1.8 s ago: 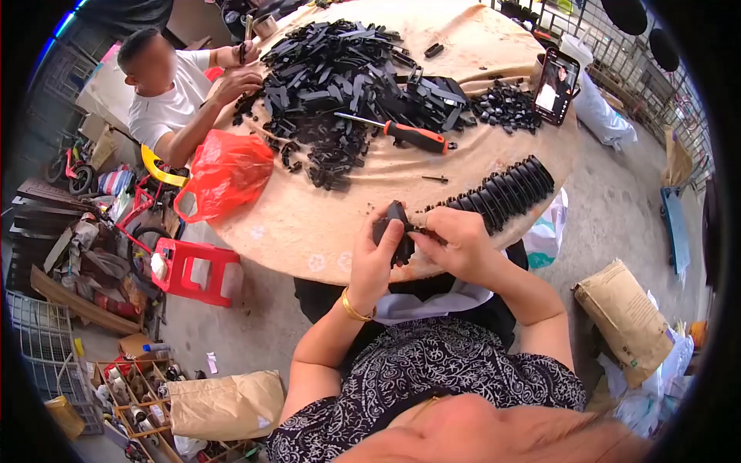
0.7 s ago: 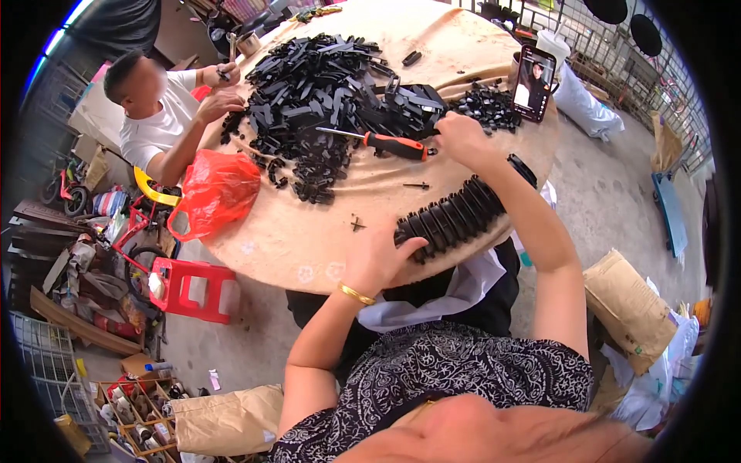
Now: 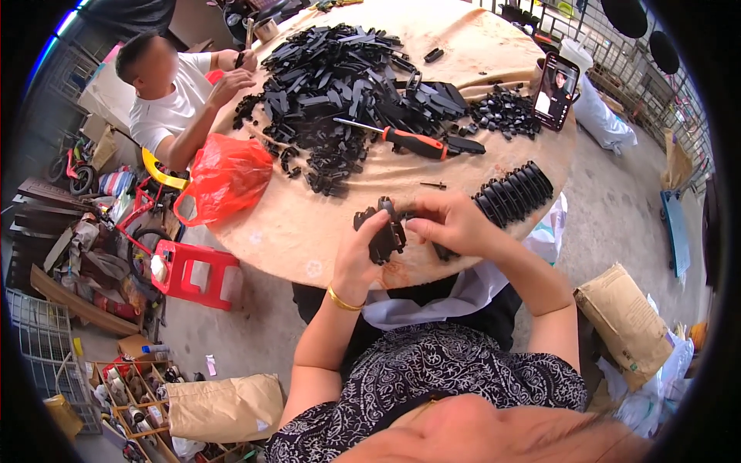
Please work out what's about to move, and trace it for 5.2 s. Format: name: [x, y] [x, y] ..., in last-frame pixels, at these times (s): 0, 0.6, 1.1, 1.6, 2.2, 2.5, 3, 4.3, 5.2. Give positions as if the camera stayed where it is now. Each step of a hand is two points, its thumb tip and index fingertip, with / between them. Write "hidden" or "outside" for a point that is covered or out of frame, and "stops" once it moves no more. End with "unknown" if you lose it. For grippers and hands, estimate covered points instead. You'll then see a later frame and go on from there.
row of black plastic shells: [500, 201] [500, 201] [500, 201] [482, 216] [408, 232] [418, 237] stops
black plastic shell: hidden hidden [433, 235] [433, 235] [350, 224] [342, 234] [322, 219] [322, 229] [319, 230]
left hand: [378, 209]/[389, 202] [393, 224]/[379, 198] [386, 225]/[372, 204] [453, 315]/[462, 292] [376, 254]/[365, 228] [343, 234]/[335, 221] [306, 209]/[324, 201] [326, 218]/[323, 214] [370, 257]/[355, 243]
right hand: [411, 224]/[403, 216] [416, 250]/[419, 240] [416, 278]/[408, 248] [507, 198]/[525, 168] [436, 203]/[450, 171] [366, 161]/[367, 153] [364, 161]/[359, 154] [365, 248]/[355, 233] [365, 170]/[363, 164]

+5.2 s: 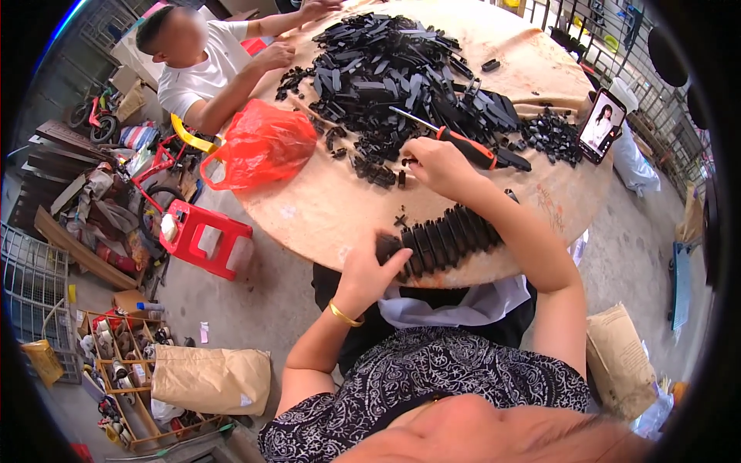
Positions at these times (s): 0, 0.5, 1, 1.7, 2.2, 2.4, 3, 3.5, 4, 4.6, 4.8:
black plastic shell: [361, 216] [359, 216] [363, 220] [355, 229] [356, 232] [357, 233] [362, 227] [359, 225] [348, 225] hidden hidden
black plastic shell: [390, 255] [379, 220] [387, 225] [371, 233] [375, 231] [377, 231] [382, 229] [381, 225] [364, 224] hidden hidden
black plastic shell: hidden hidden hidden [412, 252] [406, 248] [388, 223] [391, 225] [387, 228] [369, 226] hidden hidden
left hand: [405, 252]/[391, 236] [366, 197]/[374, 197] [377, 199]/[373, 193] [372, 211]/[371, 202] [407, 242]/[397, 228] [374, 210]/[372, 195] [374, 203]/[385, 200] [373, 201]/[378, 202] [340, 198]/[359, 195] [452, 315]/[458, 286] [456, 344]/[461, 324]
right hand: [413, 164]/[412, 158] [400, 218]/[389, 197] [405, 231]/[402, 220] [417, 182]/[400, 164] [417, 191]/[417, 181] [410, 209]/[400, 198] [408, 227]/[403, 212] [411, 242]/[406, 227] [396, 242]/[377, 219] [412, 187]/[393, 174] [420, 184]/[415, 176]

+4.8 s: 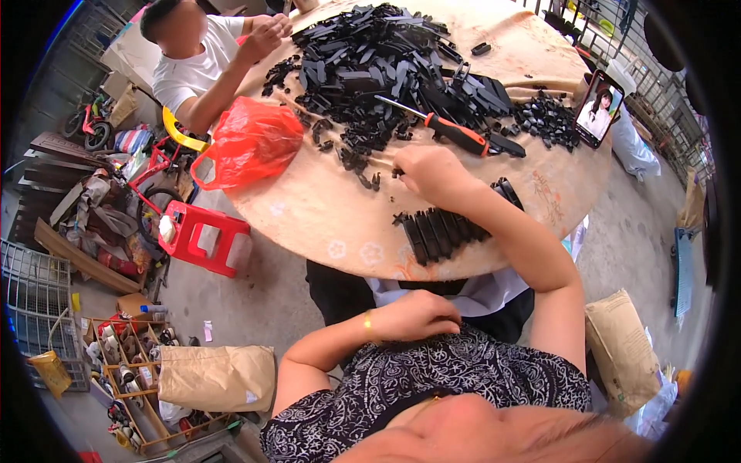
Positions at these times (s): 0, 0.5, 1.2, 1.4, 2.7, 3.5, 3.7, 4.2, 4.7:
black plastic shell: [415, 240] [415, 247] [376, 230] [378, 230] hidden [378, 211] stops
black plastic shell: hidden hidden hidden hidden [428, 234] [395, 187] [396, 195] [389, 200] [391, 202]
left hand: [452, 338]/[458, 317] [427, 254]/[407, 229] [352, 203]/[363, 196] [361, 199]/[367, 200] [441, 241]/[416, 217] [380, 178]/[387, 169] [384, 177]/[394, 171] [370, 171]/[390, 177] [374, 177]/[390, 179]
right hand: [411, 174]/[405, 166] [399, 190]/[395, 174] [392, 229]/[390, 216] [394, 227]/[394, 216] [411, 178]/[404, 167] [415, 155]/[413, 153] [412, 176]/[411, 169] [404, 193]/[400, 181] [404, 189]/[412, 184]

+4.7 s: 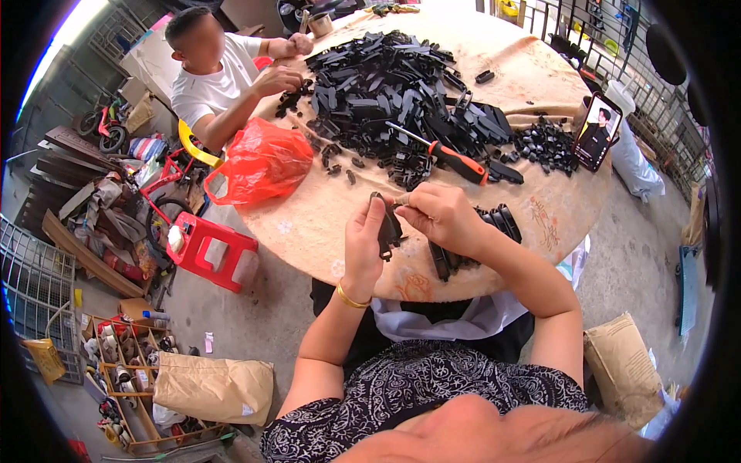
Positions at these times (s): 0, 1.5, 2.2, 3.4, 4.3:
black plastic shell: [383, 234] hidden [370, 233] [353, 208] hidden
black plastic shell: [391, 226] hidden [379, 234] [366, 212] hidden
black plastic shell: [440, 260] [435, 256] [389, 226] [383, 213] hidden
left hand: [376, 201]/[391, 203] [443, 262]/[422, 244] [373, 210]/[378, 207] [358, 188]/[357, 183] [449, 253]/[432, 227]
right hand: [403, 213]/[411, 209] [432, 195]/[432, 192] [407, 221]/[408, 208] [401, 241]/[388, 210] [425, 186]/[417, 171]

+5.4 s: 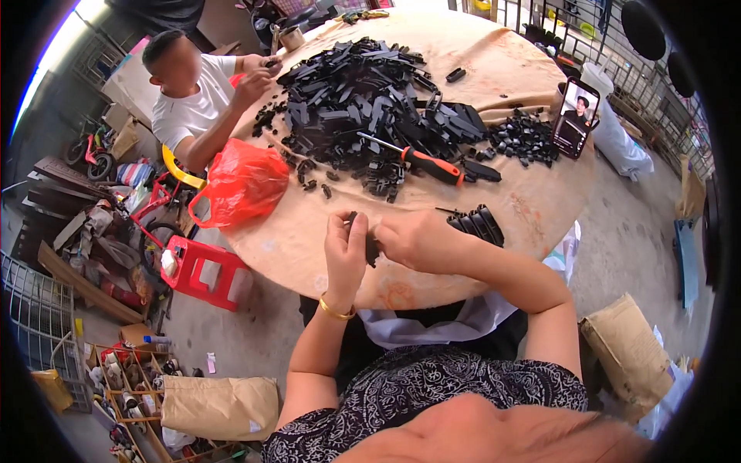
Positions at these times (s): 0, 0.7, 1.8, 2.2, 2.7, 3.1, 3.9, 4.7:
black plastic shell: [369, 243] [378, 223] [356, 247] [354, 244] [355, 238] [353, 239] [387, 239] [360, 252]
black plastic shell: hidden [437, 248] [373, 228] [368, 231] [369, 235] [366, 241] [394, 245] [367, 252]
black plastic shell: hidden hidden [445, 250] [445, 250] [445, 250] [445, 250] [445, 250] [373, 218]
left hand: [360, 215]/[358, 215] [391, 221]/[384, 214] [362, 224]/[368, 214] [352, 220]/[364, 216] [359, 218]/[364, 211] [356, 219]/[354, 217] [409, 231]/[403, 221] [359, 219]/[367, 207]
right hand: [388, 245]/[389, 235] [404, 189]/[388, 172] [384, 206]/[380, 195] [384, 218]/[383, 207] [386, 233]/[375, 218] [386, 246]/[387, 237] [420, 182]/[416, 175] [387, 215]/[383, 200]

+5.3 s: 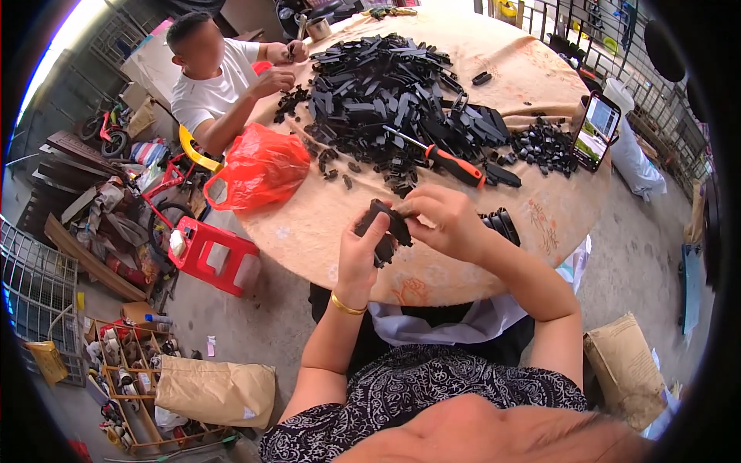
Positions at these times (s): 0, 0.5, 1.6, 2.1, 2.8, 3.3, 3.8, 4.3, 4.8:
row of black plastic shells: [498, 228] [498, 228] [421, 242] [434, 237] stops
black plastic shell: hidden hidden [409, 245] [412, 243] [401, 180] [403, 167] [388, 191] [385, 181] [408, 178]
left hand: [384, 216]/[387, 206] [380, 216]/[382, 211] [462, 317]/[465, 293] [418, 242]/[399, 222] [408, 160]/[410, 169] [407, 161]/[408, 166] [404, 165]/[405, 178] [399, 155]/[394, 171] [397, 153]/[413, 158]
right hand: [413, 219]/[407, 207] [411, 246]/[409, 236] [418, 234]/[426, 197] [415, 187]/[411, 179] [417, 170]/[415, 165] [419, 166]/[415, 163] [418, 174]/[420, 168] [432, 153]/[434, 147] [417, 169]/[418, 165]

